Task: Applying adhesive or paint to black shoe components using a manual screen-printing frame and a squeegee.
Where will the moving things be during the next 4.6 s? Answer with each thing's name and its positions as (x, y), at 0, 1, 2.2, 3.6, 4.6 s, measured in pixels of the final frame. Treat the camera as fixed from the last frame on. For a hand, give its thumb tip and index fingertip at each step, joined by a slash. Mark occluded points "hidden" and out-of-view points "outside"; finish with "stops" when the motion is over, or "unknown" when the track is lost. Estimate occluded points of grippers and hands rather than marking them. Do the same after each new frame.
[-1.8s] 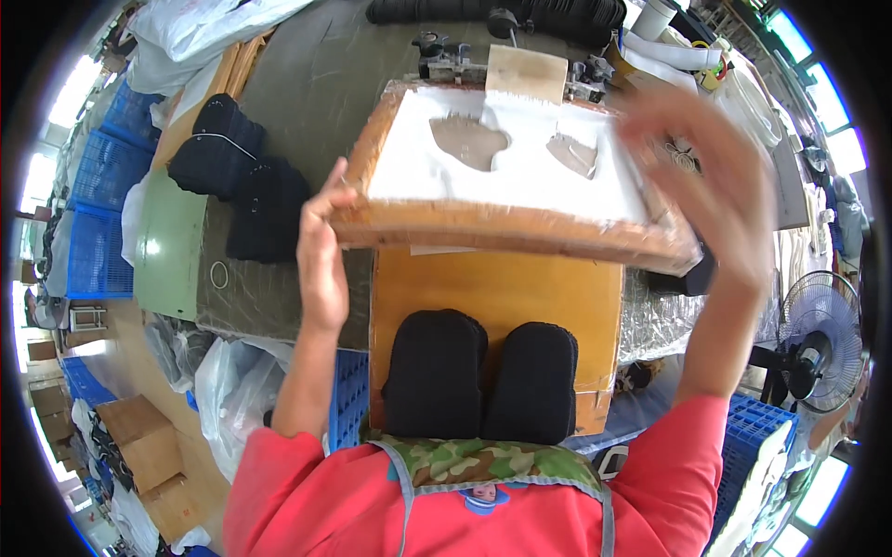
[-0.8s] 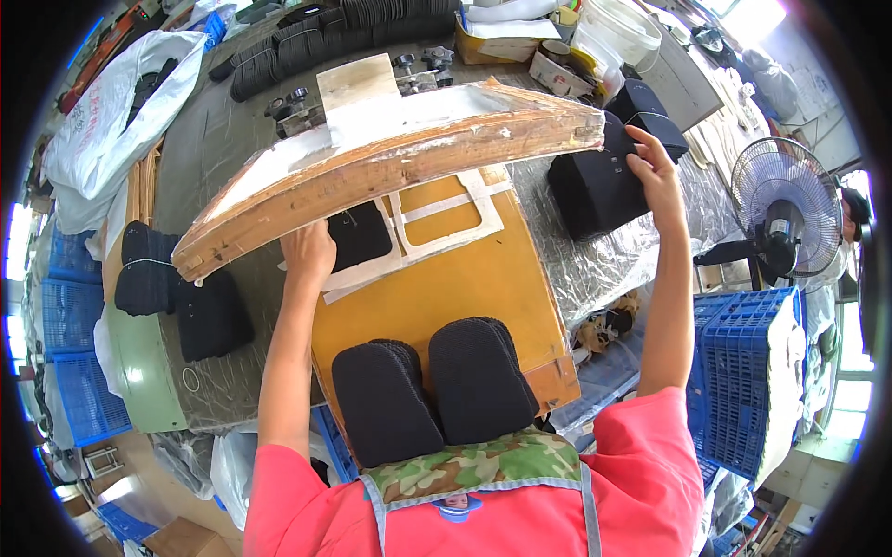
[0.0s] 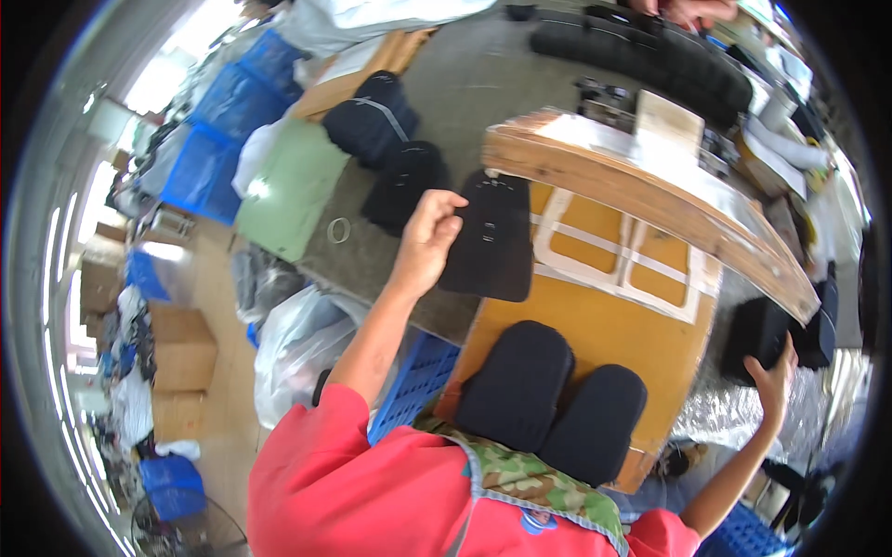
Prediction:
black fabric shoe piece: (491, 237) (410, 185) stops
black fabric shoe piece: (599, 423) (599, 425) (656, 268) stops
black fabric shoe piece: (516, 384) (516, 384) (524, 384) (583, 239) (585, 239)
left hand: (459, 221)/(461, 209) (382, 173)/(396, 155) (510, 360)/(522, 351) (613, 250)/(614, 211) (589, 214)/(591, 194)
right hand: (757, 365)/(792, 331) (617, 432)/(645, 377) (639, 246)/(662, 220) (644, 250)/(670, 223) (647, 250)/(669, 227)

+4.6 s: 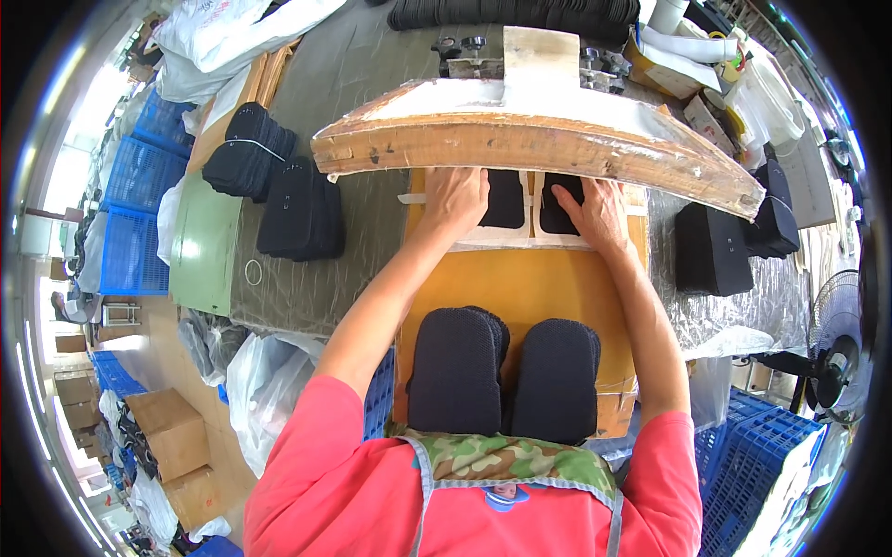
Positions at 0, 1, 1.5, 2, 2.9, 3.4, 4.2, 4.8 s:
wooden screen-printing frame: (538, 128) (526, 180) (520, 180) (509, 177) (509, 131) (542, 128) stops
wooden squeegee: (541, 63) (535, 90) (577, 125) (481, 110) (545, 61) stops
black fabric shoe piece: (570, 203) hidden hidden hidden (558, 209) (570, 210) (713, 250) (718, 248)
black fabric shoe piece: (488, 198) hidden hidden hidden (472, 205) (482, 201) (345, 229) (301, 208)
left hand: (483, 172)/(480, 152) (411, 251)/(412, 245) (412, 253)/(415, 246) (414, 252)/(416, 244) (318, 172)/(357, 133) (445, 180)/(440, 156) (311, 224)/(307, 202) (271, 202)/(275, 191)
right hand: (556, 189)/(574, 158) (555, 88)/(545, 65) (599, 130)/(591, 122) (502, 114)/(494, 108) (631, 361)/(600, 342) (587, 180)/(596, 169) (745, 236)/(746, 218) (726, 264)/(759, 224)

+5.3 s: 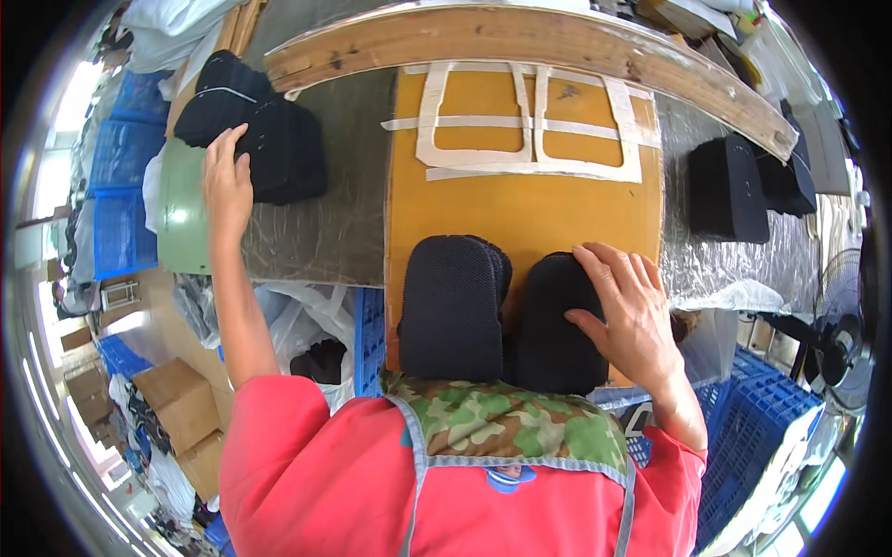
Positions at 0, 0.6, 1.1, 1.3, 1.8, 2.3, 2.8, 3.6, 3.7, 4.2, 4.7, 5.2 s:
wooden screen-printing frame: (537, 35) (537, 35) (537, 35) (537, 35) (537, 35) (537, 35) (537, 35) (537, 35) (537, 35) (537, 35) (498, 70) (498, 101)
wooden squeegee: outside outside outside outside outside outside outside outside outside outside outside (533, 46)
black fabric shoe piece: (560, 320) (583, 131) (580, 134) (571, 121) (572, 118) (575, 125) (574, 128) (571, 131) (572, 131) (573, 131) hidden hidden
black fabric shoe piece: (450, 306) (456, 312) (457, 321) (461, 325) (450, 309) (478, 119) stops
left hand: (241, 152)/(247, 126) (439, 296)/(454, 252) (455, 296)/(468, 264) (463, 285)/(474, 254) (435, 261)/(435, 239) (474, 70)/(467, 63) (504, 111)/(484, 69) (512, 115)/(502, 88) (506, 104)/(500, 81) (429, 83)/(426, 68) (305, 173)/(374, 130) (405, 192)/(409, 193)
right hand: (582, 312)/(585, 250) (603, 79)/(603, 72) (556, 103)/(571, 82) (554, 137)/(567, 74) (556, 150)/(570, 83) (540, 143)/(567, 75) (556, 123)/(577, 82) (565, 125)/(583, 86) unknown

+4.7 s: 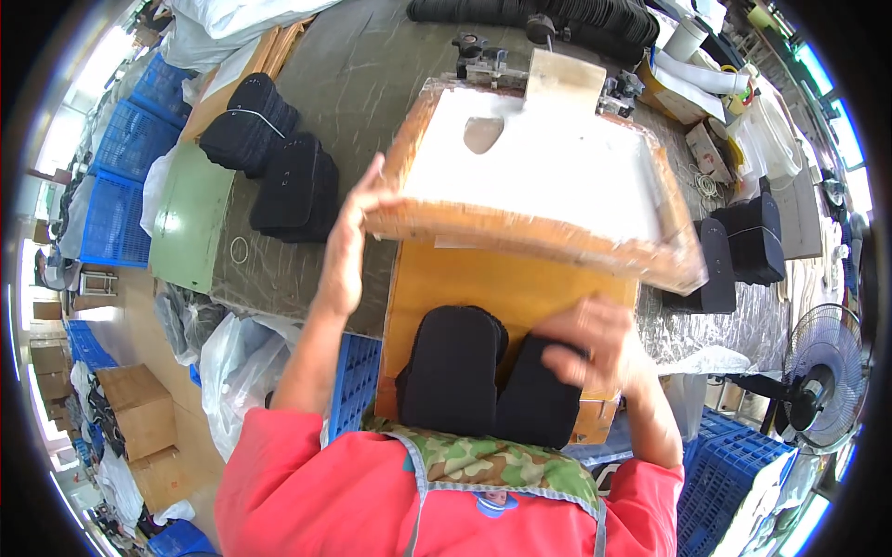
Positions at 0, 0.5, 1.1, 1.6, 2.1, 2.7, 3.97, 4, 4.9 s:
wooden screen-printing frame: (532, 178) (512, 185) (509, 180) (521, 179) (543, 175) (551, 135) stops
wooden squeegee: (564, 86) (544, 133) (542, 211) (564, 221) (563, 73) stops
black fabric shoe piece: hidden hidden hidden hidden hidden (573, 218) (709, 270) stops
black fabric shoe piece: (485, 199) (485, 199) (485, 199) (485, 199) (485, 199) (485, 199) (293, 187) stops
left hand: (340, 224)/(400, 195) (411, 253)/(414, 254) (411, 252)/(416, 255) (407, 252)/(411, 256) (370, 231)/(391, 204) (432, 180)/(431, 173) (258, 181)/(261, 162) (264, 181)/(268, 162) outside
right hand: (553, 359)/(548, 332) (558, 138)/(554, 122) (567, 208)/(552, 197) (595, 227)/(588, 212) (666, 180)/(656, 149) (588, 186)/(598, 166) (645, 322)/(656, 284) (608, 349)/(619, 304) (565, 368)/(578, 326)

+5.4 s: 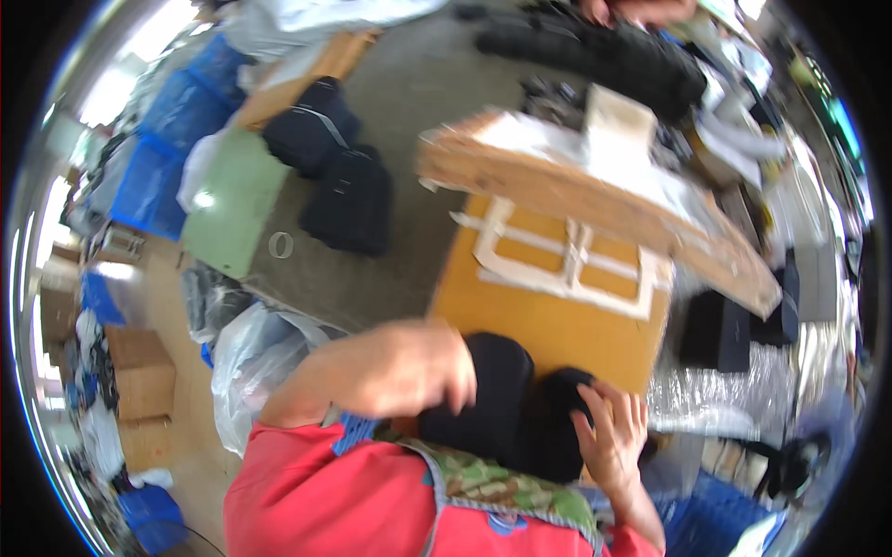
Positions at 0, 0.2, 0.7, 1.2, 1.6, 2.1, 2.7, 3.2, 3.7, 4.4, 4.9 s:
wooden screen-printing frame: (602, 188) (602, 188) (602, 188) (602, 188) (602, 188) (602, 188) (602, 188) (613, 195) (577, 236) (566, 227) (576, 232)
wooden squeegee: (619, 125) (619, 125) (619, 125) (619, 125) (619, 125) (619, 125) (619, 125) (619, 125) (619, 125) (548, 162) (633, 197)
black fabric shoe piece: (557, 422) (558, 422) (610, 270) (604, 266) (603, 265) (602, 266) (604, 267) (605, 265) hidden hidden hidden
black fabric shoe piece: (481, 394) (481, 394) (476, 395) (487, 390) (519, 242) (533, 242) (534, 244) (529, 237) hidden hidden hidden
left hand: (442, 403)/(447, 399) (455, 373)/(483, 328) (468, 376)/(493, 352) (465, 374)/(483, 340) (518, 194)/(517, 182) (553, 226)/(543, 196) (550, 228)/(550, 203) (407, 142)/(434, 110) (458, 271)/(465, 269) stops
right hand: (580, 416)/(584, 388) (585, 410)/(589, 398) (627, 231)/(629, 219) (592, 246)/(610, 225) (573, 261)/(610, 220) (584, 248)/(614, 225) (595, 252)/(619, 231) (618, 245)/(628, 228) (637, 235)/(639, 191) (564, 168)/(558, 157) (651, 204)/(646, 191)

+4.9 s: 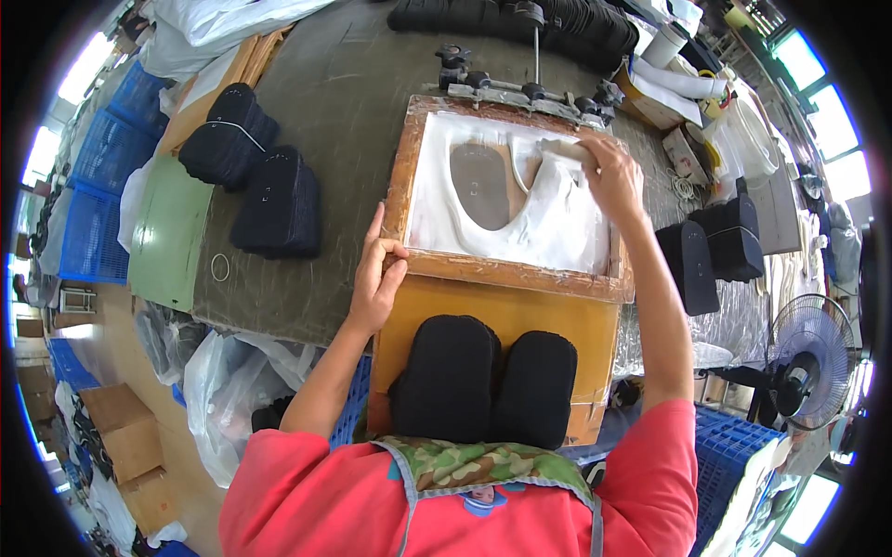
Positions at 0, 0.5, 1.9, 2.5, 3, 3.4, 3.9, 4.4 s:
wooden screen-printing frame: (513, 195) (519, 198) (539, 149) stops
wooden squeegee: (569, 150) (543, 120) (555, 86) stops
black fabric shoe piece: hidden hidden (476, 221) (505, 257) (502, 259) (281, 247) (277, 201) (276, 200)
left hand: (400, 260)/(402, 256) (394, 257)/(400, 250) (436, 186)/(437, 180) (470, 244)/(462, 218) (478, 231)/(469, 220) (256, 220)/(246, 190) (252, 173)/(257, 155) (251, 170)/(261, 152)
right hand: (588, 154)/(581, 142) (557, 115)/(552, 94) (711, 254)/(716, 234) (672, 287)/(719, 259) (679, 257)/(714, 228) (679, 242)/(686, 213) (599, 361)/(605, 308) (559, 390)/(562, 349)

